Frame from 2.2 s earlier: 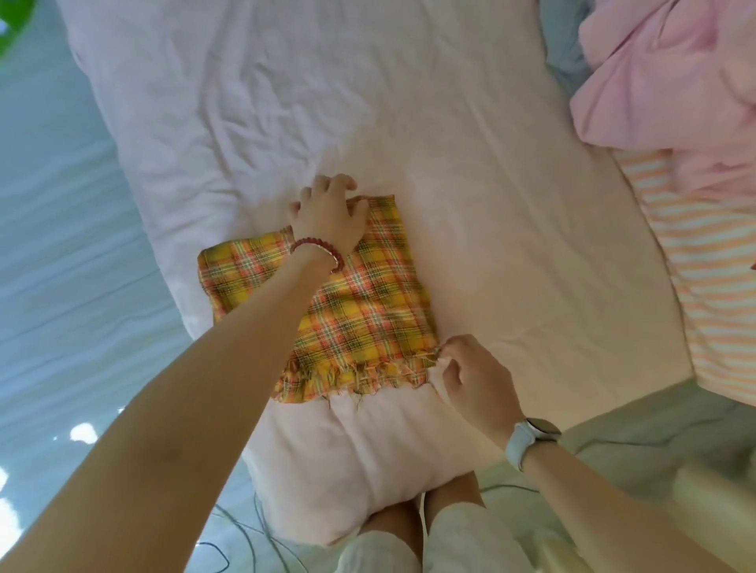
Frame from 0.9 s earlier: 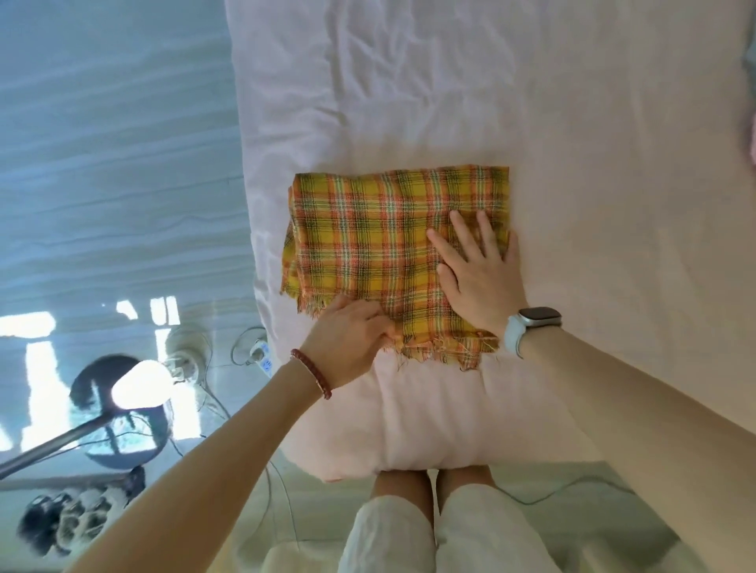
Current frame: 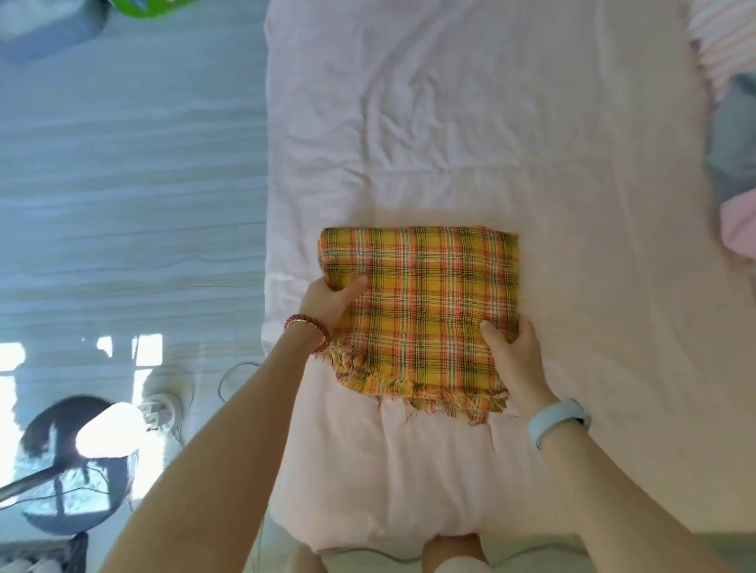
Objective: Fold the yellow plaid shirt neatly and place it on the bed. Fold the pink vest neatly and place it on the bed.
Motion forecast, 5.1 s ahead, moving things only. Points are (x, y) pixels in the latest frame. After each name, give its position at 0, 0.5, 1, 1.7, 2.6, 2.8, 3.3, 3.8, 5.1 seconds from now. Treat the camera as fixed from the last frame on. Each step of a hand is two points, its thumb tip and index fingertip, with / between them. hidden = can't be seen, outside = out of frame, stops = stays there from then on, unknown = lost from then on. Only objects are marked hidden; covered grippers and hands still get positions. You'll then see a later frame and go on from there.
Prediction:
yellow plaid shirt: (419, 314) (233, 434) outside outside outside outside outside outside hidden
left hand: (368, 277)/(357, 280) (26, 469)/(39, 438) outside outside outside outside outside outside outside
right hand: (481, 317)/(496, 307) (194, 512)/(237, 461) outside outside outside outside outside outside outside

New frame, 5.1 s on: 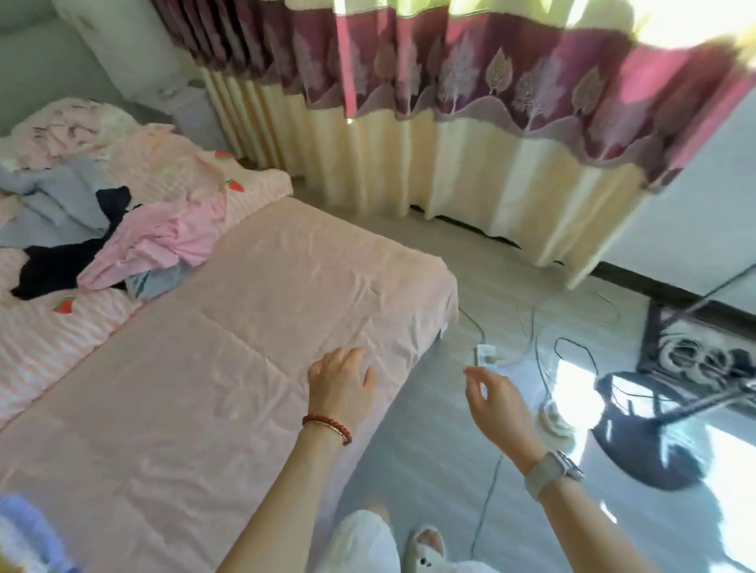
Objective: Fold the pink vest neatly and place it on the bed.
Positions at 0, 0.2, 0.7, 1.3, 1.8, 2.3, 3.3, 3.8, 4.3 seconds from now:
pink vest: (156, 240) (156, 240) (156, 240) (156, 240) (156, 240) (156, 240) (182, 249) (174, 225) (176, 213)
left hand: (366, 359)/(366, 346) (408, 308)/(407, 298) (454, 168)/(448, 158) (433, 99)/(420, 94) (349, 109)/(335, 109) (233, 104)/(218, 117) (158, 199)/(161, 208) (161, 184)/(153, 204) (182, 143)/(181, 150)
right hand: (471, 381)/(463, 371) (509, 337)/(500, 332) (514, 182)/(510, 181) (479, 100)/(471, 100) (384, 91)/(377, 96) (257, 91)/(246, 94) (154, 159)/(149, 170) (141, 148)/(136, 149) (159, 138)/(161, 145)

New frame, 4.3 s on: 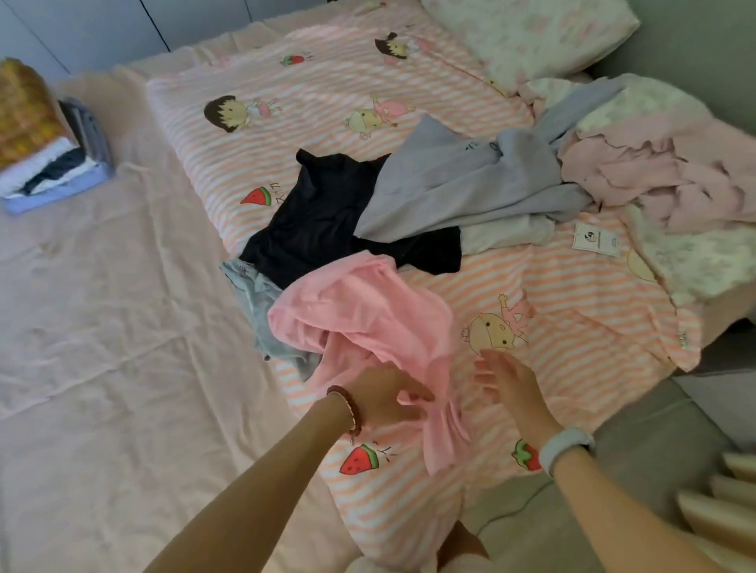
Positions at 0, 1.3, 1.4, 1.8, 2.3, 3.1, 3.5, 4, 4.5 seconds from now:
pink vest: (376, 337) (435, 158) (453, 126) (404, 314) (389, 306) (389, 298) (374, 308) (447, 310) (600, 374)
left hand: (421, 405)/(428, 395) (258, 36)/outside (271, 7)/outside (395, 242)/(431, 231) (344, 342)/(316, 270) (315, 186)/(342, 201) (323, 197)/(302, 224) (338, 280)/(317, 280) (323, 338)/(320, 295)
right hand: (487, 355)/(475, 353) (572, 89)/(593, 67) (593, 119)/(633, 65) (467, 227)/(448, 164) (407, 329)/(413, 336) (412, 249)/(390, 126) (466, 195)/(443, 192) (659, 233)/(660, 243) outside

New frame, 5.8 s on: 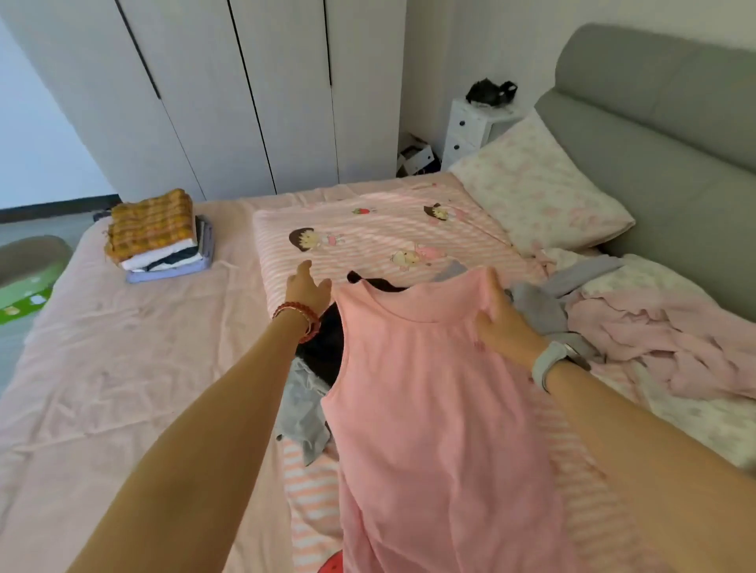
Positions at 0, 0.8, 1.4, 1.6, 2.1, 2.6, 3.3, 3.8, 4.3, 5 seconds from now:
pink vest: (439, 431) (438, 456) (441, 478) (440, 475) (435, 475) (435, 475) (426, 475) (416, 444) (424, 431) (421, 426)
left hand: (327, 279)/(309, 262) (378, 549)/(358, 556) outside outside outside outside (340, 429)/(337, 433) (321, 370)/(314, 366) (354, 331)/(348, 339) (335, 307)/(332, 307)
right hand: (479, 306)/(491, 259) (410, 568)/(405, 555) outside/(424, 547) outside/(440, 549) outside outside (410, 478)/(398, 454) (420, 384)/(416, 376) (440, 316)/(432, 303) (443, 300)/(441, 299)

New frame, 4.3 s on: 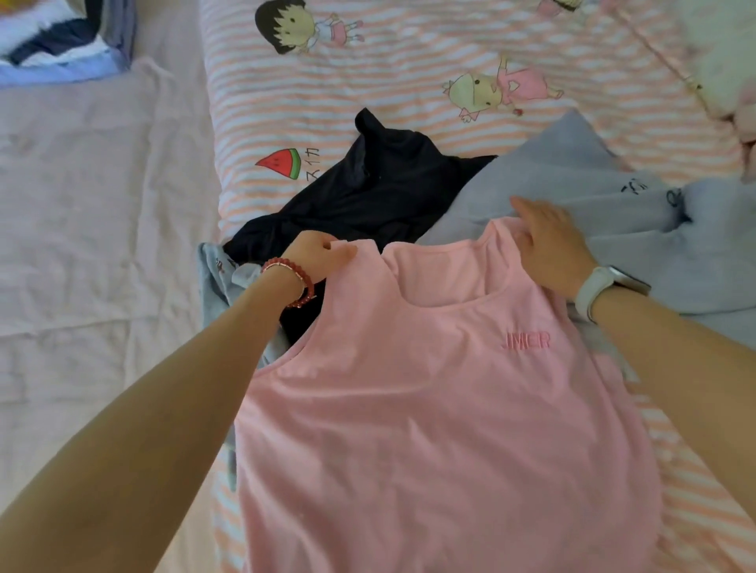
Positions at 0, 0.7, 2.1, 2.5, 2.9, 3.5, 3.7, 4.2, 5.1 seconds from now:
pink vest: (446, 449) (444, 454) outside outside outside outside outside outside outside
left hand: (351, 244)/(336, 261) (312, 197)/(308, 194) outside outside (532, 538)/(533, 488) (581, 488)/(566, 449) (591, 498)/(580, 453) (663, 523)/(670, 495) outside/(570, 515)
right hand: (523, 235)/(513, 203) (543, 208)/(537, 201) outside outside (659, 522)/(651, 540) (691, 464)/(684, 465) (680, 509)/(676, 509) outside outside

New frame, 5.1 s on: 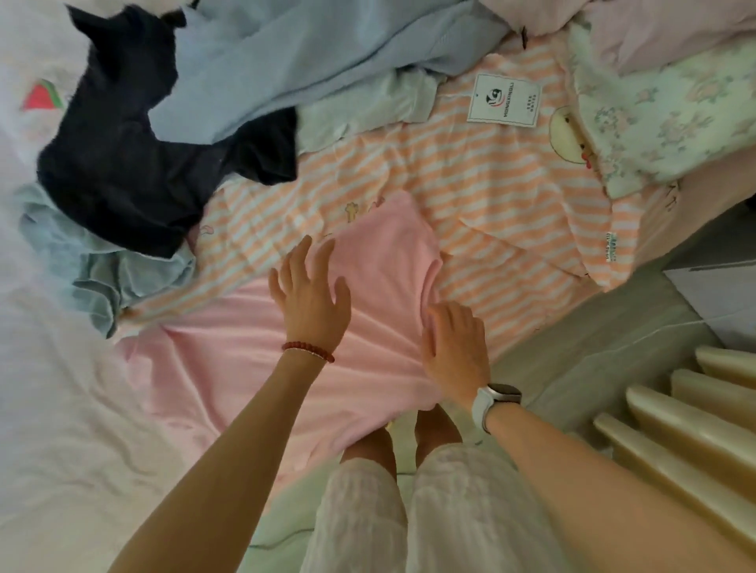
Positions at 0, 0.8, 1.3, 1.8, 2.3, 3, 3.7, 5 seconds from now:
pink vest: (313, 354) (283, 365) (259, 378) (271, 373) (267, 372) (293, 364) (251, 299) (186, 335)
left hand: (340, 279)/(330, 248) (120, 340)/(128, 349) (122, 387)/(124, 388) (113, 342)/(121, 336) (114, 354)/(116, 359) (184, 319)/(176, 304) (26, 246)/(24, 250) (130, 319)/(154, 309)
right hand: (429, 330)/(426, 323) (232, 385)/(223, 358) (219, 429)/(220, 411) (218, 440)/(213, 422) (227, 439)/(214, 420) (339, 249)/(328, 215) (333, 98)/(339, 98) (170, 250)/(153, 208)

